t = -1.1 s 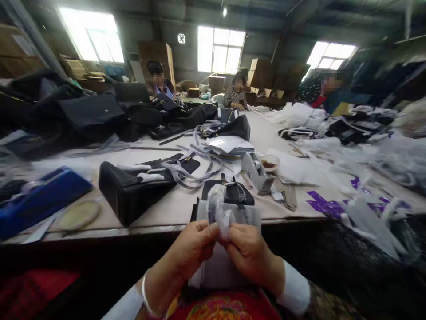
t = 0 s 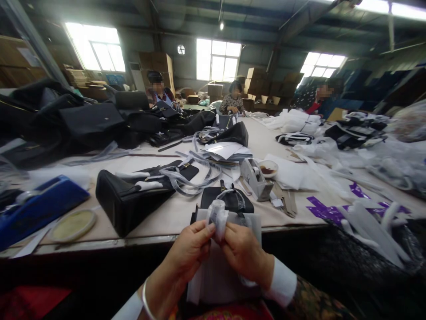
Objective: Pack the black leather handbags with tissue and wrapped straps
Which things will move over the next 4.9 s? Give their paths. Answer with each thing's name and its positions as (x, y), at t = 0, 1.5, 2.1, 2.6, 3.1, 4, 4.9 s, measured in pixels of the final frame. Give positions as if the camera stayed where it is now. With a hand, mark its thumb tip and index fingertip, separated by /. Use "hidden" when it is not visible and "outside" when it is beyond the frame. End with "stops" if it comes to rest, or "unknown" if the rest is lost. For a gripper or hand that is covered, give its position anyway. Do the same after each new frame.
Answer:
plastic-wrapped coiled strap: (218, 220) (220, 238) (218, 238) (218, 235) (222, 239) (220, 230) (218, 227)
folded white foam strip: (194, 286) (194, 286) (194, 286) (194, 286) (201, 256) (205, 278) (199, 251)
left hand: (217, 224)/(213, 232) (219, 217)/(217, 220) (225, 216)/(222, 215) (222, 210)/(222, 213) (194, 238)/(189, 246) (211, 258)/(209, 264) (217, 252)/(224, 246)
right hand: (220, 241)/(217, 242) (217, 258)/(222, 266) (215, 256)/(219, 263) (216, 250)/(220, 257) (218, 241)/(221, 251) (210, 235)/(220, 244) (212, 243)/(210, 250)

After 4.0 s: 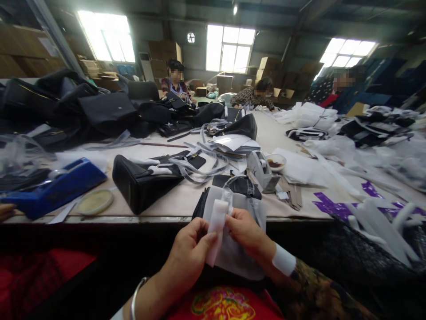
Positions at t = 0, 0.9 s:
folded white foam strip: (216, 229) (212, 218)
left hand: (216, 234)/(214, 240) (222, 231)/(228, 227)
right hand: (216, 215)/(224, 225) (217, 222)/(215, 229)

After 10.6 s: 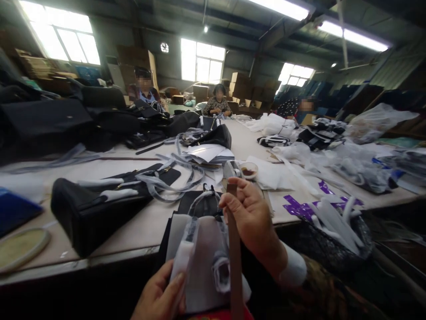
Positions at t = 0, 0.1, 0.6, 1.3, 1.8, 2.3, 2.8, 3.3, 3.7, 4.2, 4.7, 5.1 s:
plastic-wrapped coiled strap: (188, 242) (187, 243) (188, 241) (188, 241) (188, 240) (186, 245) (186, 245) (182, 246) (176, 250) (177, 250) (179, 249) (180, 250)
folded white foam strip: (181, 265) (181, 267) (181, 265) (181, 264) (180, 264) (175, 264) (176, 266) (175, 270) (170, 275) (169, 280) (172, 281) (174, 278)
long brown cardboard strip: (234, 249) (221, 257) (227, 252) (228, 261) (239, 300) (244, 212) stops
small white paper band: hidden hidden hidden hidden (212, 261) (202, 279) (197, 273) (188, 276) (188, 276) (161, 272) (161, 275) (160, 276)
left hand: (185, 271)/(189, 267) (184, 272)/(190, 267) (184, 273)/(189, 267) (184, 274)/(189, 268) (184, 273)/(190, 268) (179, 268)/(181, 260) (178, 272)/(177, 255) (174, 278)/(170, 256) (173, 282)/(175, 270) (169, 287)/(176, 275) (174, 285)/(181, 279) (178, 282)/(182, 282)
right hand: (227, 196)/(228, 186) (207, 222)/(208, 210) (208, 228)/(207, 223) (208, 231)/(206, 224) (207, 257)/(207, 251) (204, 284)/(202, 295) (203, 271)/(201, 285) (184, 273)/(179, 285) (187, 277)/(191, 289) (179, 277)/(182, 289) (183, 278)/(178, 286) (190, 296)/(184, 299)

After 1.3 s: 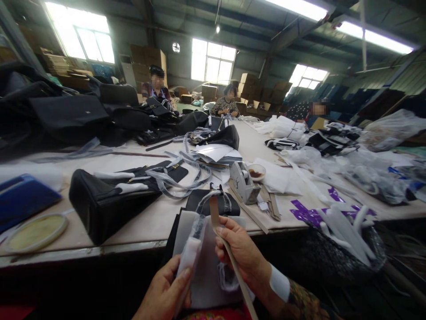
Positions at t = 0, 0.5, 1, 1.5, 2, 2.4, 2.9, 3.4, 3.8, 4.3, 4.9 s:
plastic-wrapped coiled strap: (196, 236) (196, 235) (194, 240) (194, 240) (190, 241) (185, 244) (186, 244) (187, 243) (189, 244) (173, 289) hidden
folded white foam strip: (188, 258) (188, 258) (183, 257) (184, 259) (183, 263) (179, 267) (178, 271) (180, 273) (182, 270) (172, 296) (176, 287)
long brown cardboard strip: (232, 260) (243, 299) (249, 213) stops
small white paper band: hidden (221, 257) (208, 274) (204, 268) (195, 270) (195, 270) (170, 263) (170, 267) (169, 267) (172, 279) (176, 278)
left hand: (192, 267)/(196, 263) (192, 266)/(196, 263) (188, 261)/(189, 254) (187, 265)/(185, 249) (183, 270)/(178, 249) (183, 273)/(183, 263) (179, 278)/(184, 268) (183, 277)/(189, 272) (187, 274)/(189, 275) (186, 287)/(189, 289) (187, 279)/(191, 287)
right hand: (216, 228)/(214, 222) (217, 253)/(215, 247) (210, 279)/(209, 289) (209, 266)/(208, 279) (191, 266)/(187, 278) (194, 270)/(198, 283) (187, 270)/(189, 281) (191, 271)/(186, 278) (198, 288)/(192, 291) (174, 278)/(177, 285) (177, 271)/(182, 276)

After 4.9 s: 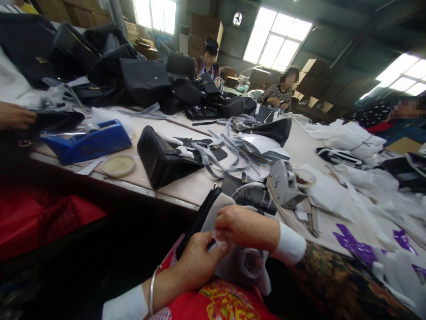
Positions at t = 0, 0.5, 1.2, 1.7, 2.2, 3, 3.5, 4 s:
folded white foam strip: (216, 245) (216, 247) (217, 248) (215, 248) (220, 255) hidden hidden hidden
small white paper band: (217, 238) hidden hidden hidden (223, 246) hidden hidden hidden
right hand: (219, 233)/(224, 240) (218, 242)/(222, 242) (221, 242)/(223, 246) (223, 251)/(225, 251) (226, 256)/(226, 254) unknown

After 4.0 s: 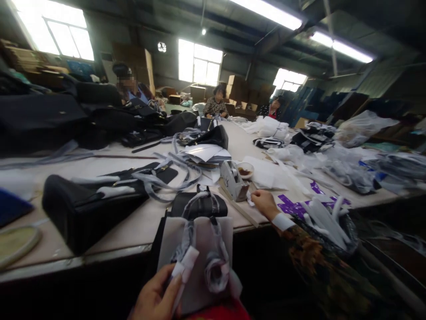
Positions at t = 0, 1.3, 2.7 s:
plastic-wrapped coiled strap: hidden (173, 265) (180, 251)
folded white foam strip: hidden (187, 265) (175, 270)
small white paper band: hidden (184, 270) (172, 274)
right hand: (251, 194)/(253, 198) (180, 273)/(190, 286) (185, 283)/(178, 288)

